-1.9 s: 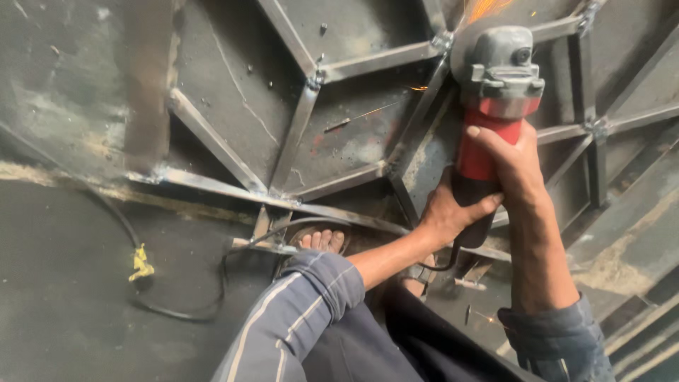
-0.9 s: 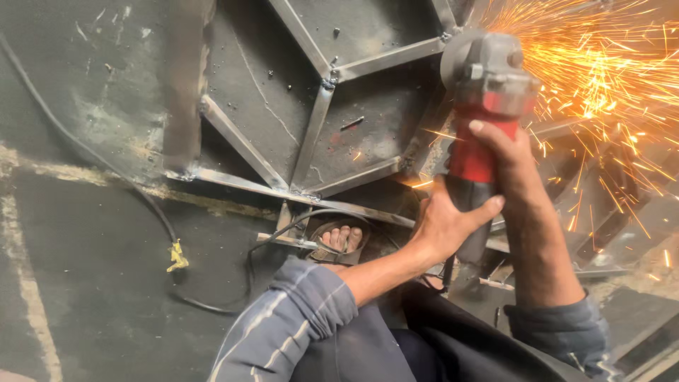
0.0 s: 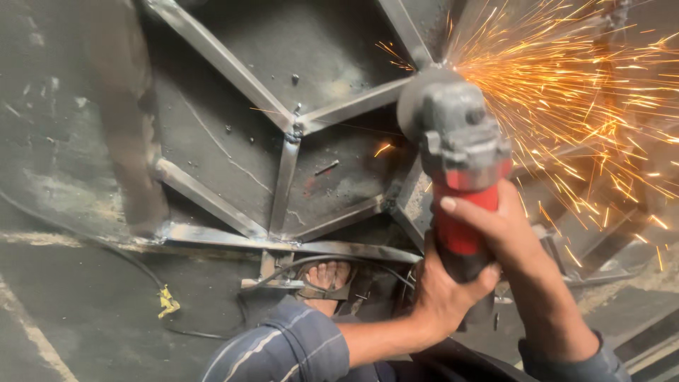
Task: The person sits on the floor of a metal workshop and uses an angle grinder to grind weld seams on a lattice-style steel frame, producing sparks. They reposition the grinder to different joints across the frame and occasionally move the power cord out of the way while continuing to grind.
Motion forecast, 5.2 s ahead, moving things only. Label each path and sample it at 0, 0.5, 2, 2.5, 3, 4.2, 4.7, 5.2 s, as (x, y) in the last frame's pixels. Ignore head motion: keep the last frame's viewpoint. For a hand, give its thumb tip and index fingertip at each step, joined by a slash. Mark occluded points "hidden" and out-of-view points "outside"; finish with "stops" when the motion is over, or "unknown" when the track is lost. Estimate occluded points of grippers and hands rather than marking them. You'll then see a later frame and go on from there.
red and grey corded angle grinder: (465, 191) (477, 178) (505, 157) (510, 152) (503, 153) (383, 189) (387, 156) (401, 138)
left hand: (500, 272)/(451, 225) (498, 258)/(463, 211) (522, 234)/(492, 179) (516, 233)/(492, 178) (495, 222)/(473, 184) (399, 241)/(389, 193) (411, 203)/(419, 176) (426, 182)/(440, 157)
right hand: (451, 204)/(449, 180) (452, 192)/(458, 170) (475, 175)/(486, 143) (480, 167)/(490, 140) (482, 160)/(482, 136) (365, 205)/(366, 180) (366, 187)/(378, 157) (365, 180)/(378, 148)

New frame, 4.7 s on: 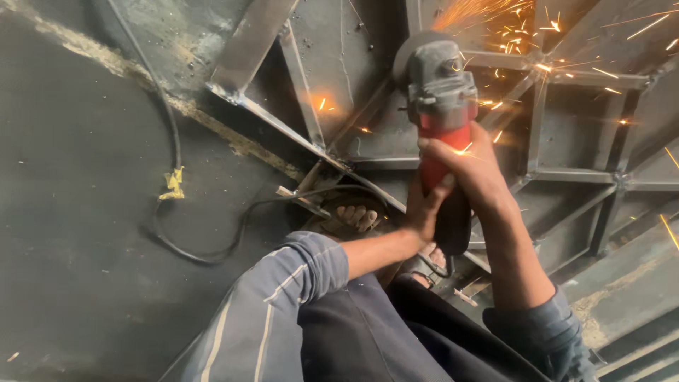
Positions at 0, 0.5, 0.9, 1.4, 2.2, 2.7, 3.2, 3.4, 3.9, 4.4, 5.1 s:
red and grey corded angle grinder: (445, 133) (463, 122) (478, 116) (470, 118) (475, 107) (450, 121) (468, 139) (522, 189) (459, 209) (455, 198) (456, 221)
left hand: (450, 179)/(450, 167) (460, 170)/(467, 160) (468, 162)/(480, 165) (461, 161)/(473, 149) (461, 151)/(477, 149) (446, 161)/(455, 156) (475, 185)/(469, 172) (520, 252)/(501, 210) (467, 258)/(460, 245) (443, 252)/(434, 232) (455, 292)/(448, 239)
right hand: (428, 147)/(436, 131) (438, 136)/(451, 117) (448, 130)/(465, 113) (443, 127)/(456, 110) (448, 117)/(454, 107) (429, 132)/(428, 114) (461, 143)/(459, 126) (502, 201)/(503, 176) (447, 224)/(461, 197) (441, 207)/(442, 188) (447, 229)/(445, 210)

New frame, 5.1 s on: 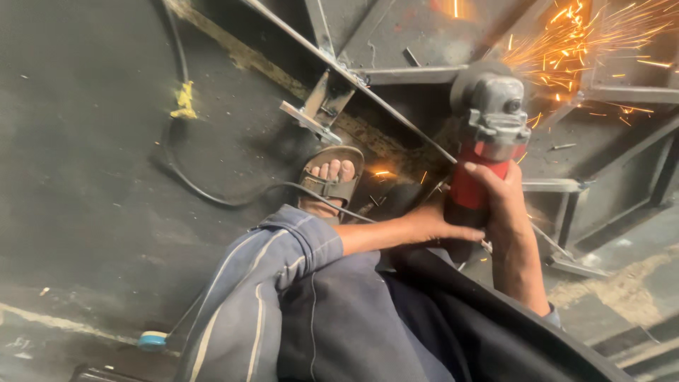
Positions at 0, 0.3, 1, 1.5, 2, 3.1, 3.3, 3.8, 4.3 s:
red and grey corded angle grinder: (485, 159) (492, 160) (491, 158) (484, 164) (503, 156) (489, 160) (490, 160) (491, 166) (495, 155)
left hand: (481, 238)/(475, 185) (485, 236)/(476, 180) (492, 229)/(487, 184) (486, 237)/(477, 184) (496, 229)/(500, 203) (482, 233)/(476, 177) (485, 236)/(477, 179) (485, 243)/(479, 187) (489, 230)/(494, 196)
right hand: (474, 165)/(472, 148) (485, 165)/(482, 148) (478, 163)/(474, 148) (469, 172)/(469, 159) (483, 160)/(485, 148) (475, 164)/(474, 149) (474, 169)/(471, 157) (475, 173)/(473, 162) (476, 159)/(481, 145)

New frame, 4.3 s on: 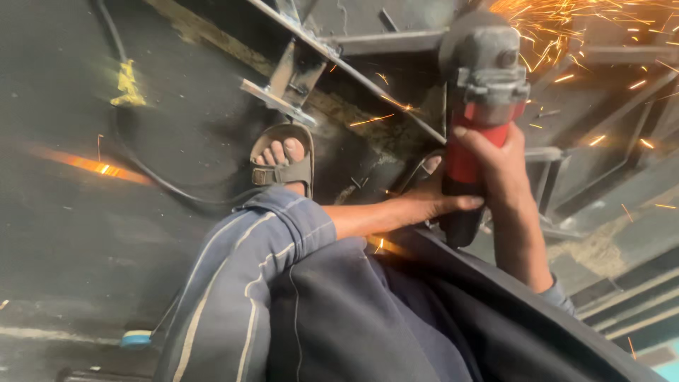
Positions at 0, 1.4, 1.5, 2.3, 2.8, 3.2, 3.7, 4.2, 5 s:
red and grey corded angle grinder: (481, 125) (446, 75) (448, 70) (435, 53) (441, 54) (410, 15) (435, 31) (452, 42) (449, 58)
left hand: (476, 204)/(479, 168) (482, 126)/(480, 120) (483, 120)/(479, 114) (468, 100)/(475, 83) (470, 96)/(481, 84) (440, 60)/(467, 66) (462, 71)/(481, 70) (486, 82)/(493, 61) (480, 128)/(481, 106)
right hand: (462, 131)/(467, 115) (422, 108)/(417, 70) (420, 103)/(414, 66) (419, 89)/(412, 45) (427, 89)/(423, 42) (388, 58)/outside (416, 72)/(424, 16) (434, 74)/(423, 45) (430, 98)/(450, 48)

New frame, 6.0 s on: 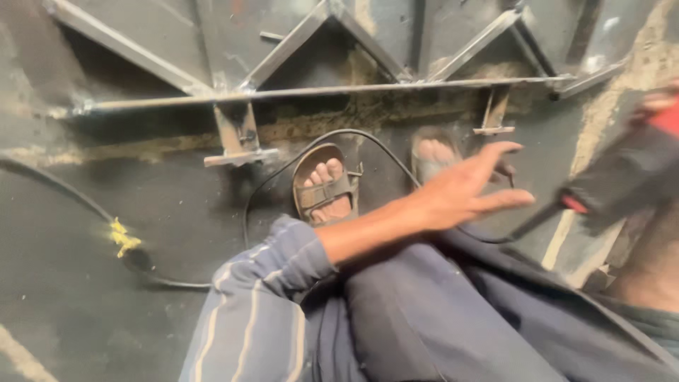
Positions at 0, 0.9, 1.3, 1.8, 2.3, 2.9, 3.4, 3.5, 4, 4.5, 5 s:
red and grey corded angle grinder: hidden (413, 34) (412, 21) (409, 30) (469, 17) (458, 2) outside outside outside outside outside
left hand: (520, 203)/(507, 151) (449, 87)/(433, 84) (443, 82)/(418, 78) (444, 93)/(418, 82) (493, 86)/(456, 69) (491, 63)/(466, 44) (505, 53)/(475, 32) (504, 55)/(477, 36) (501, 63)/(483, 43) (500, 62)/(480, 47) (596, 66)/(564, 48)

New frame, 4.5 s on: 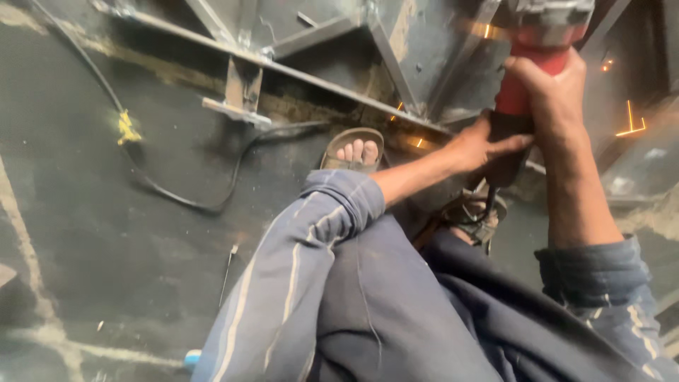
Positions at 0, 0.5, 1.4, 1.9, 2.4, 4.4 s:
red and grey corded angle grinder: (536, 66) (622, 107) outside (589, 110) (567, 87) (636, 107)
left hand: (526, 143)/(519, 121) (614, 189)/(599, 159) (555, 214)/(507, 205) (608, 250)/(554, 239) (581, 129)/(561, 120) unknown
right hand: (506, 66)/(516, 48) (593, 108)/(604, 90) outside (580, 131)/(567, 103) (566, 118)/(567, 88) (614, 124)/(608, 103)

